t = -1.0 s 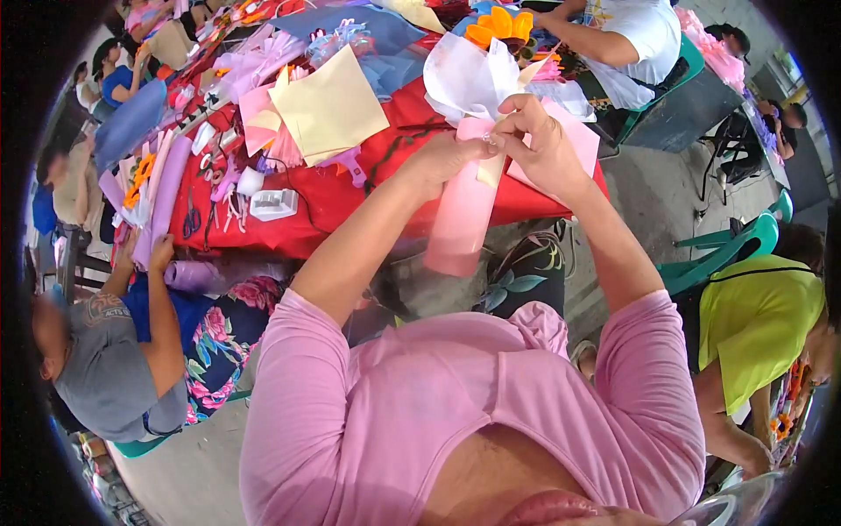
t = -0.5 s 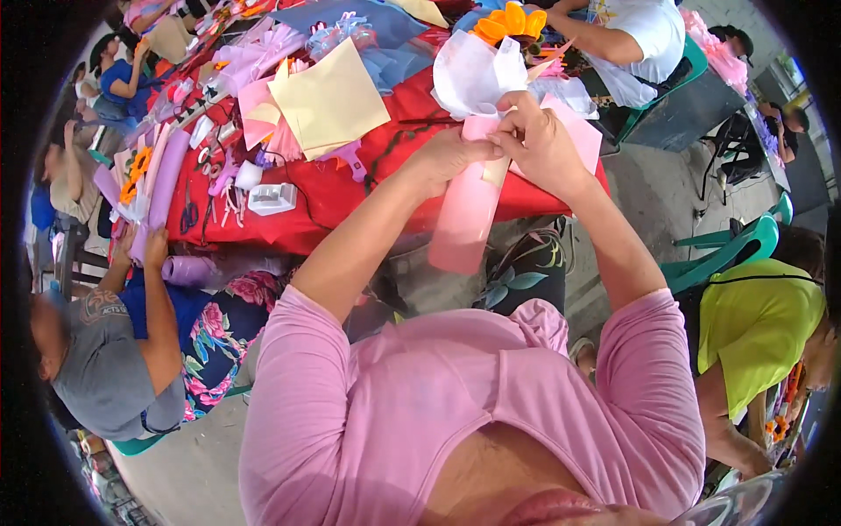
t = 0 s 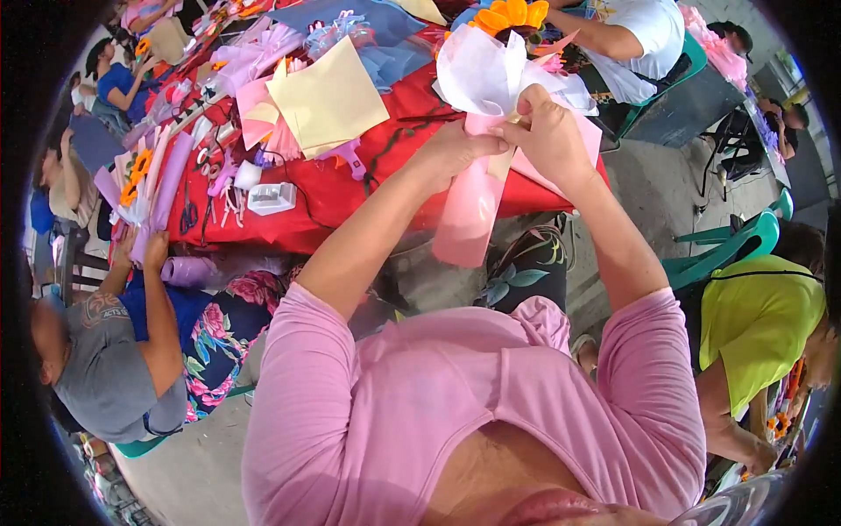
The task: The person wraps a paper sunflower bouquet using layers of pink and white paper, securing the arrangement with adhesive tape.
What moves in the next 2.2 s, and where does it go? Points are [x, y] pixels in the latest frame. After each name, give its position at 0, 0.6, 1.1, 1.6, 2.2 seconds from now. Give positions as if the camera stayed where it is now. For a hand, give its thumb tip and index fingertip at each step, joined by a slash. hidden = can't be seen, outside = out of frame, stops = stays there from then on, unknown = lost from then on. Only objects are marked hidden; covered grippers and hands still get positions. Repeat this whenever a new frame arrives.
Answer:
pink and white wrapped paper sunflower bouquet: [482, 139] [473, 139] [478, 146] [467, 138] [463, 143]
left hand: [507, 146]/[507, 132] [490, 132]/[495, 132] [500, 154]/[508, 145] [478, 139]/[484, 137] [485, 148]/[445, 140]
right hand: [502, 125]/[524, 110] [505, 172]/[506, 114] [482, 179]/[474, 118] [515, 177]/[516, 132] [500, 151]/[481, 145]

